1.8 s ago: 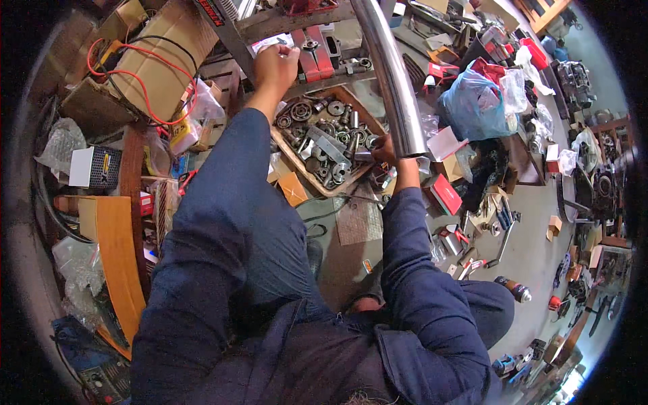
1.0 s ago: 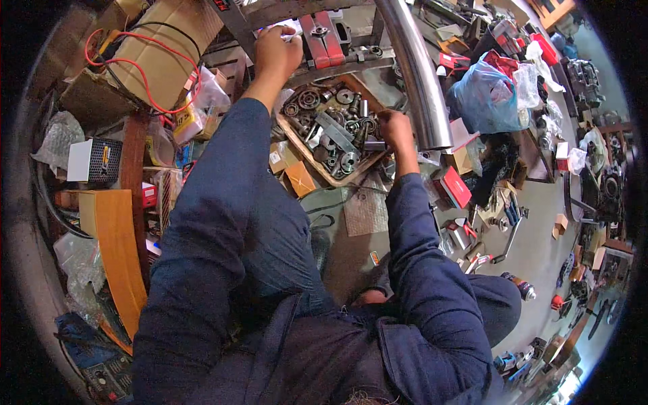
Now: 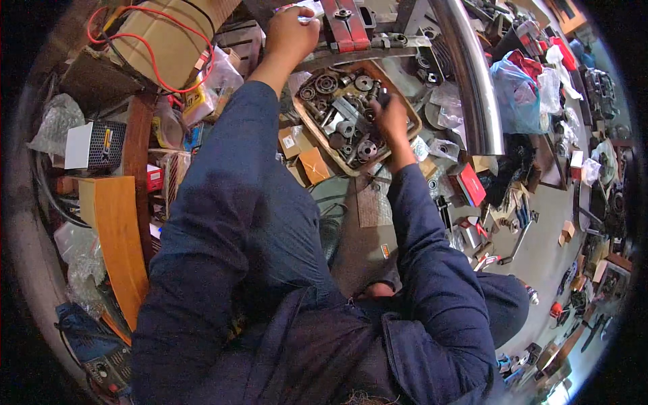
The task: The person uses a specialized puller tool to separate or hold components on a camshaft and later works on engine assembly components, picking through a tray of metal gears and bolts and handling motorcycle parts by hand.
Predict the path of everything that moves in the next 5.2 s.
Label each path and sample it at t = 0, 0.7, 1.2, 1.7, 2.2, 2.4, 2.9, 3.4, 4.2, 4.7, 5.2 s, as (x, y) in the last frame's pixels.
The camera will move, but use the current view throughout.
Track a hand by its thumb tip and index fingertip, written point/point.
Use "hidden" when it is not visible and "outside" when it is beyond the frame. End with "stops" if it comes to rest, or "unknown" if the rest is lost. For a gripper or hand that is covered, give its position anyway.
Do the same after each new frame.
shiny steel sleeve: (384, 97) (386, 133) (396, 119) (396, 118) (383, 100) (393, 102) (394, 121) (394, 121) (404, 109) hidden hidden
light grey flat steel bar: (350, 113) (350, 113) (350, 113) (350, 113) (350, 113) (350, 113) (351, 112) (368, 118) stops
small metal pin: (306, 19) (303, 17) (306, 19) (308, 21) (317, 26) (314, 24) (306, 24) hidden hidden (316, 23) (294, 28)
left hand: (316, 21)/(310, 15) (318, 18)/(312, 10) (329, 13)/(321, 11) (321, 25)/(315, 18) (330, 28)/(325, 23) (326, 27)/(321, 21) (321, 27)/(314, 20) (312, 25)/(307, 21) (322, 26)/(320, 21) (300, 15)/(306, 16) (312, 31)/(304, 22)
right hand: (370, 103)/(385, 99) (397, 135)/(393, 124) (383, 138)/(384, 140) (387, 131)/(388, 131) (394, 97)/(387, 98) (394, 106)/(393, 103) (347, 129)/(348, 118) (393, 108)/(400, 98) (390, 112)/(403, 98) (375, 121)/(379, 112) (321, 132)/(321, 119)

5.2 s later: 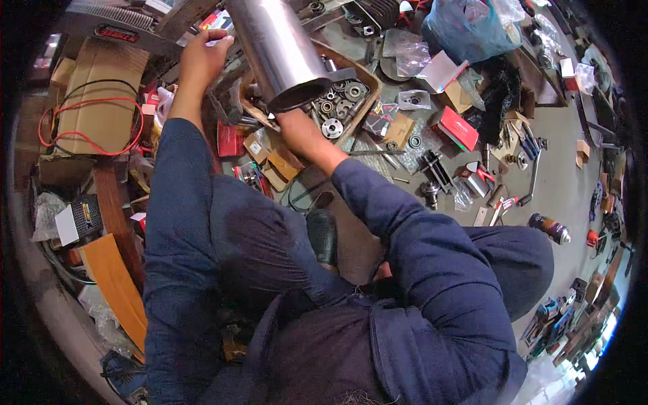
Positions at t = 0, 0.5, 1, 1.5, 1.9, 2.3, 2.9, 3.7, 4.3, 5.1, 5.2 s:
small steel bushing: hidden hidden (332, 90) (361, 56) (355, 58) (369, 85) hidden hidden hidden hidden hidden
small metal pin: (214, 43) hidden hidden hidden hidden (224, 34) (226, 32) hidden hidden hidden hidden
left hand: (231, 37)/(222, 32) (239, 29)/(234, 25) (234, 31)/(225, 27) (243, 31)/(233, 30) (236, 33)/(228, 31) (240, 31)/(231, 25) (245, 30)/(235, 24) unknown
right hand: (286, 127)/(282, 114) (311, 125)/(314, 123) (331, 95)/(334, 94) (369, 56)/(364, 44) (365, 57)/(355, 45) (370, 87)/(370, 82) (338, 115)/(338, 109) (342, 106)/(346, 104) (350, 85)/(346, 91) (240, 81)/(227, 86) (209, 92)/(204, 95)

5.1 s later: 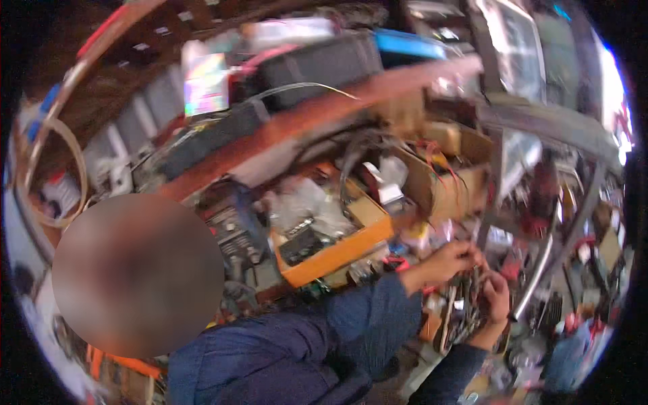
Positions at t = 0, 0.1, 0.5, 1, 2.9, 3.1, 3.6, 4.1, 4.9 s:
left hand: (471, 262)/(471, 264) (440, 246)/(442, 250) (145, 216)/(167, 196) (111, 15)/(115, 8) unknown
right hand: (485, 281)/(475, 273) (475, 270)/(468, 264) (477, 257)/(473, 251) (493, 263)/(487, 256) (507, 320)/(504, 324) (463, 325)/(464, 328) (463, 329)/(465, 328) (453, 330)/(456, 327) (489, 336)/(497, 328)

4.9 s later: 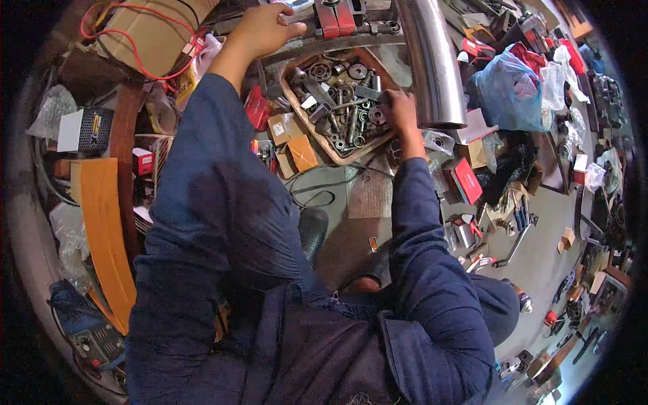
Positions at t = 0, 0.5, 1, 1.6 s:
left hand: (305, 29)/(292, 12) (298, 32)/(288, 14) (293, 42)/(287, 22) (298, 46)/(294, 27)
right hand: (389, 103)/(390, 90) (366, 115)/(372, 104) (324, 124)/(335, 110) (311, 121)/(317, 103)

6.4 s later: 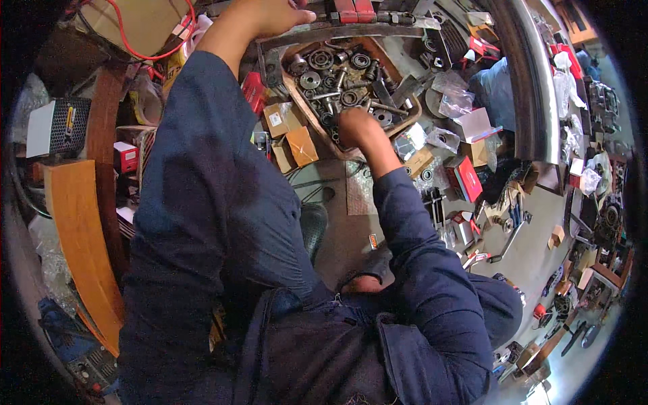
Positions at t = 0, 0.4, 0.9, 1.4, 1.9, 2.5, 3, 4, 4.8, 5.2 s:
right hand: (345, 122)/(344, 120) (305, 83)/(301, 59) (327, 104)/(339, 98) (370, 111)/(376, 92) (341, 138)/(344, 115) (375, 117)/(378, 95) (376, 95)/(380, 88) (326, 127)/(338, 107) (323, 118)/(322, 102) (367, 93)/(362, 89)

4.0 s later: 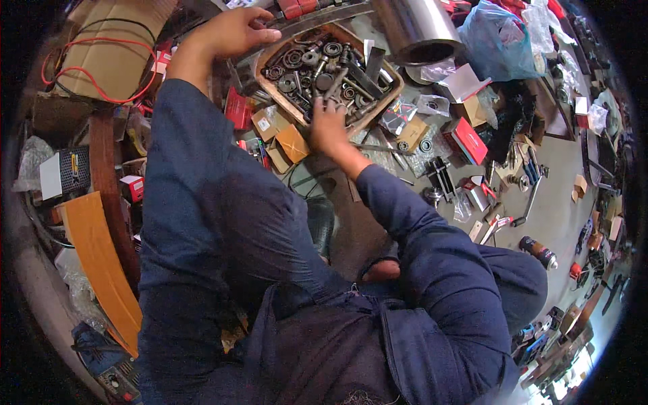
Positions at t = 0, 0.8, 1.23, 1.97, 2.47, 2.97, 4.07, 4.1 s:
small dark metal spacer: hidden hidden hidden (344, 65) (298, 39) (251, 3) outside outside
left hand: (270, 42)/(266, 25) (279, 41)/(268, 18) (270, 40)/(257, 20) (249, 30)/(241, 16) (302, 34)/(296, 32) outside outside outside
right hand: (315, 122)/(322, 100) (310, 114)/(306, 98) (347, 80)/(343, 77) (349, 77)/(348, 65) (309, 46)/(307, 40) (306, 112)/(303, 101) (321, 119)/(320, 107) (320, 119)/(318, 107)

